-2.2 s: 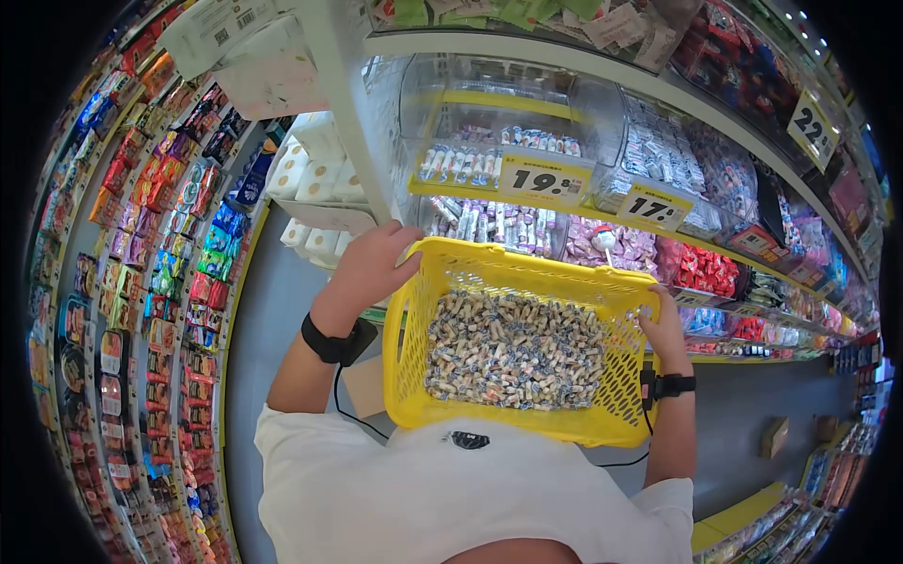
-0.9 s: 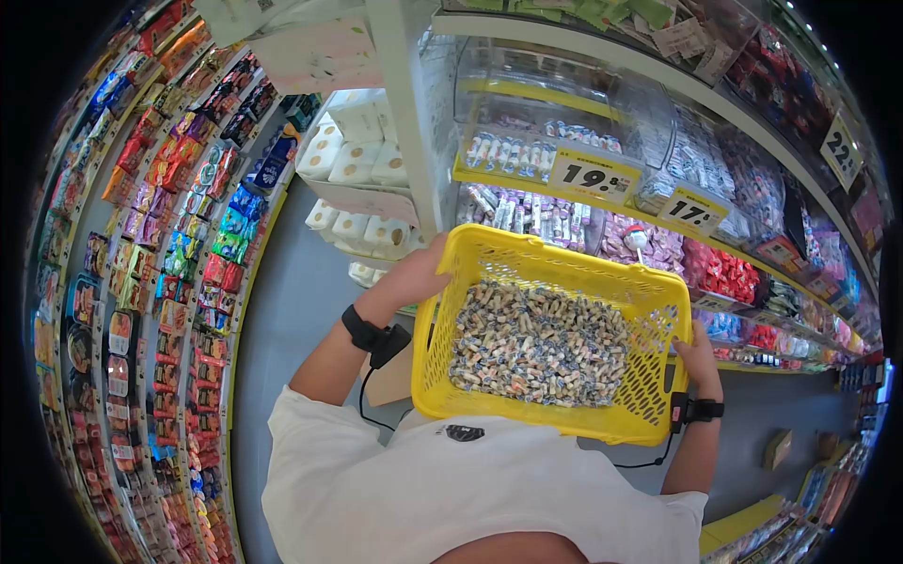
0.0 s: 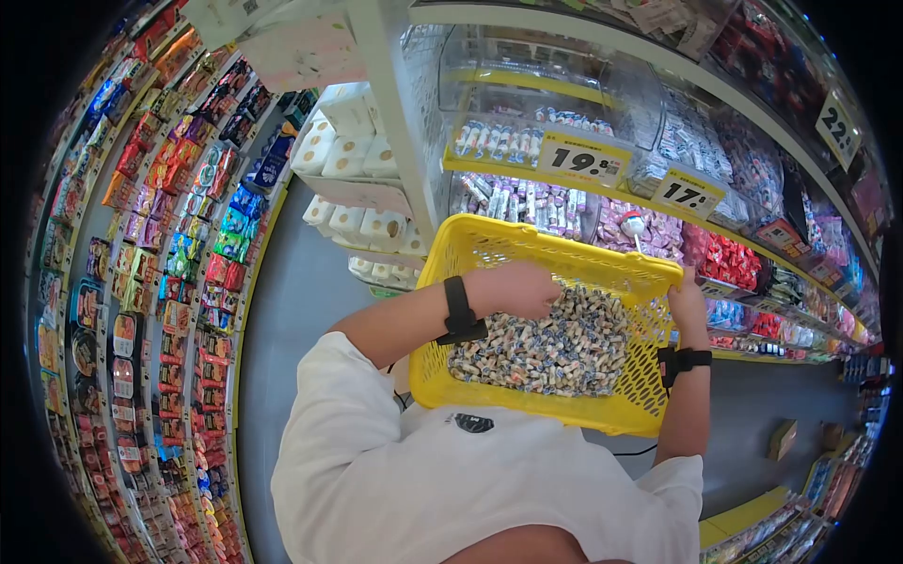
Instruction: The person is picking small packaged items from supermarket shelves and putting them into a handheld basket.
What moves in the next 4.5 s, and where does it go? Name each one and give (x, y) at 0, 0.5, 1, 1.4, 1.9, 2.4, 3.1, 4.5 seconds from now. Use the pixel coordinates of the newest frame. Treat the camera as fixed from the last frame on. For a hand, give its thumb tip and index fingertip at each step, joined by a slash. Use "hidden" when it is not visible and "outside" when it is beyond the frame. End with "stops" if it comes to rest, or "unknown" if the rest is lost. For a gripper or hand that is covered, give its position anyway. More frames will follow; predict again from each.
first handful of blue-and-white wrapped candies: hidden hidden hidden hidden hidden (555, 279) (546, 99) (524, 103)
left hand: (545, 312)/(544, 302) (526, 315)/(533, 305) (508, 313)/(514, 310) (506, 310)/(511, 310) (514, 316)/(516, 317) (554, 292)/(554, 288) (551, 106)/(566, 105) (552, 93)/(539, 106)

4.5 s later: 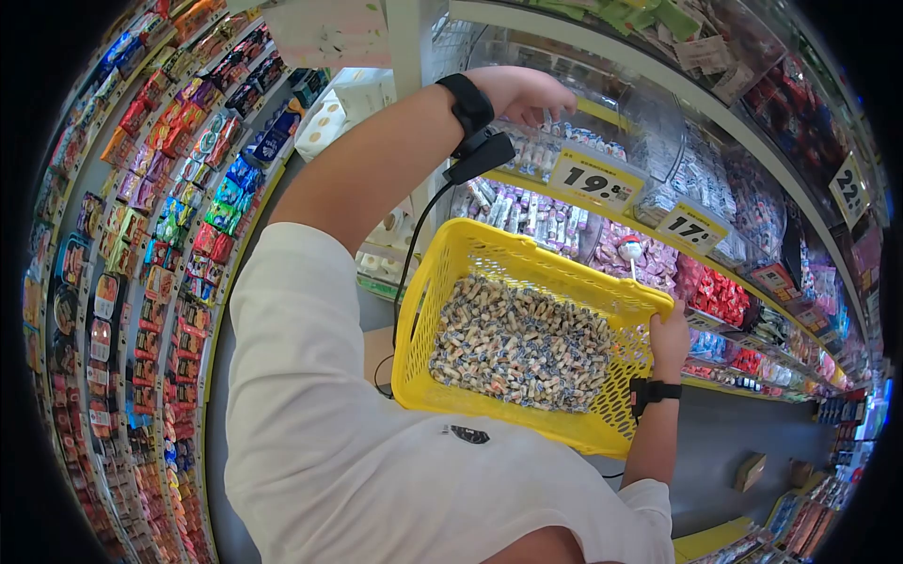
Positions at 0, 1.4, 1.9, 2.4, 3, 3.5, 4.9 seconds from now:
left hand: (573, 109)/(557, 120) (570, 119)/(553, 127) (565, 121)/(547, 129) (564, 123)/(550, 131) (586, 105)/(576, 107) (621, 271)/(601, 260) (503, 327)/(504, 324)

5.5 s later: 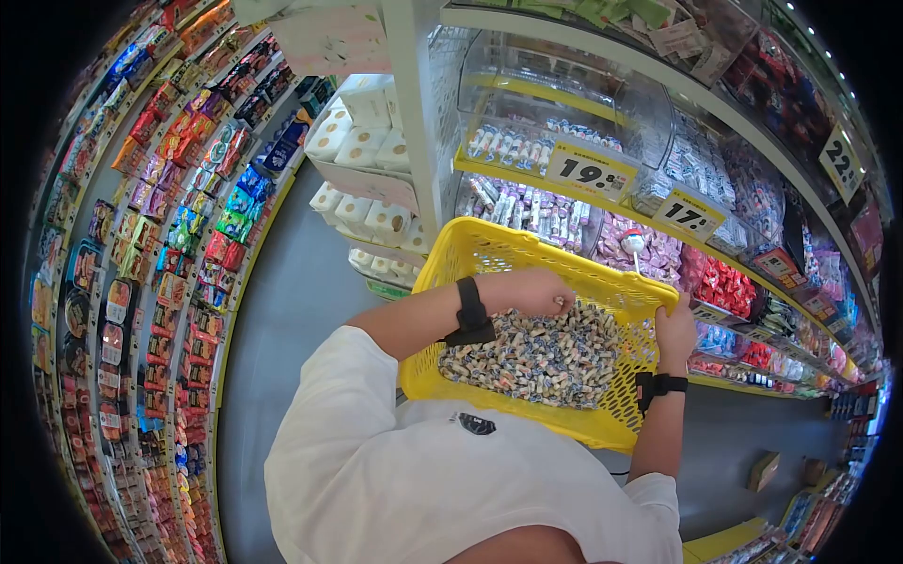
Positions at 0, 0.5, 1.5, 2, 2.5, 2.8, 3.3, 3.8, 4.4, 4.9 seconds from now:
second handful of blue-and-white wrapped candies: (560, 302) (589, 173) hidden hidden hidden hidden hidden hidden hidden hidden
left hand: (557, 310)/(560, 311) (600, 185)/(614, 179) (565, 120)/(543, 117) (560, 124)/(542, 124) (556, 120)/(544, 122) (560, 97)/(549, 98) (629, 202)/(607, 193) (571, 312)/(566, 307) (525, 332)/(532, 325) (520, 324)/(514, 320)

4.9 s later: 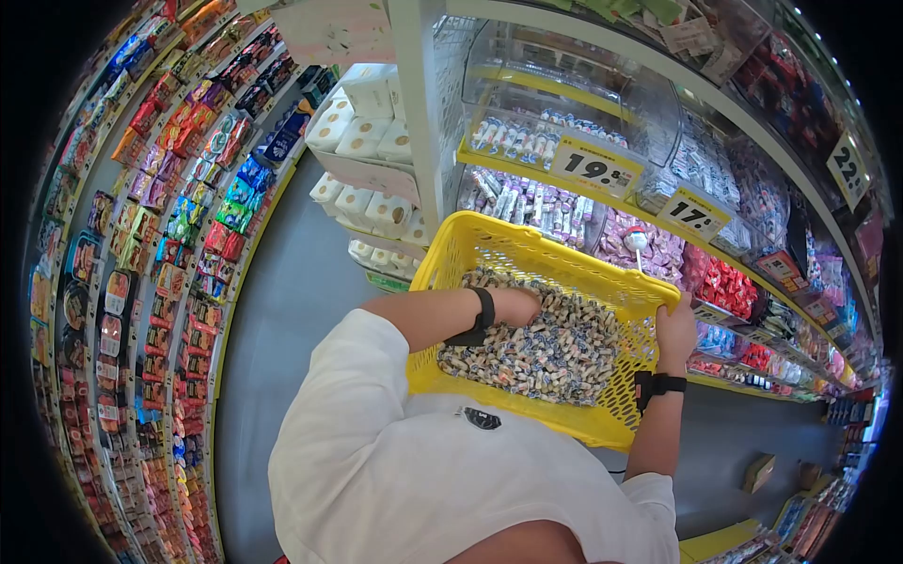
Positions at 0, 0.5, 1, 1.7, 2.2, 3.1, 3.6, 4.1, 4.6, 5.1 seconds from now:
third handful of blue-and-white wrapped candies: hidden hidden hidden (583, 270) (596, 128) hidden hidden hidden hidden hidden
left hand: (520, 319)/(515, 316) (515, 316)/(513, 314) (516, 312)/(515, 309) (581, 279)/(586, 277) (605, 139)/(614, 137) (545, 96)/(543, 98) (541, 106)/(532, 110) (547, 110)/(534, 112) (547, 109)/(531, 106) (546, 110)/(533, 115)

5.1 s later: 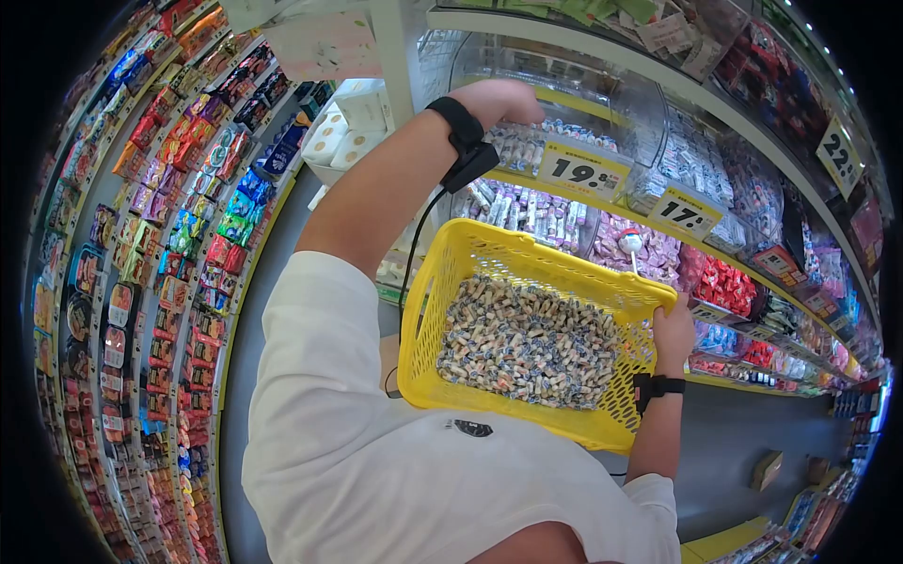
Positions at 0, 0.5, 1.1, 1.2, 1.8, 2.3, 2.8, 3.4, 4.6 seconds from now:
left hand: (535, 117)/(522, 122) (538, 116)/(523, 123) (535, 115)/(520, 120) (535, 115)/(520, 119) (546, 95)/(537, 102) (622, 178)/(613, 170) (572, 308)/(564, 302) (522, 336)/(527, 327) (516, 328)/(512, 326)

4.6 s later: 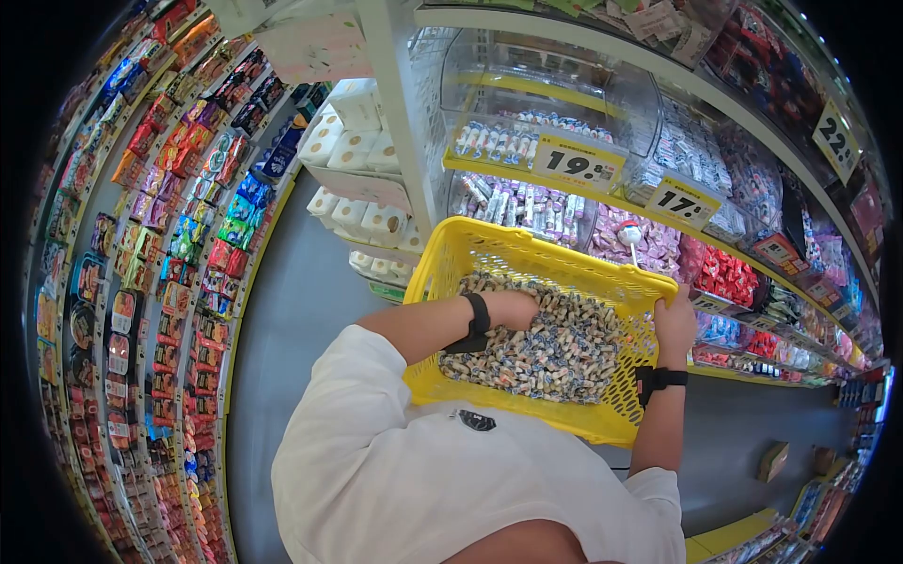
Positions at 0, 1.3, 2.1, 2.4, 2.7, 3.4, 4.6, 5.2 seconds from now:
left hand: (516, 323)/(513, 322) (559, 127)/(569, 89) (541, 110)/(521, 111) (538, 107)/(515, 110) (533, 110)/(512, 111) (559, 94)/(546, 94) (540, 315)/(540, 312) (521, 330)/(514, 324)

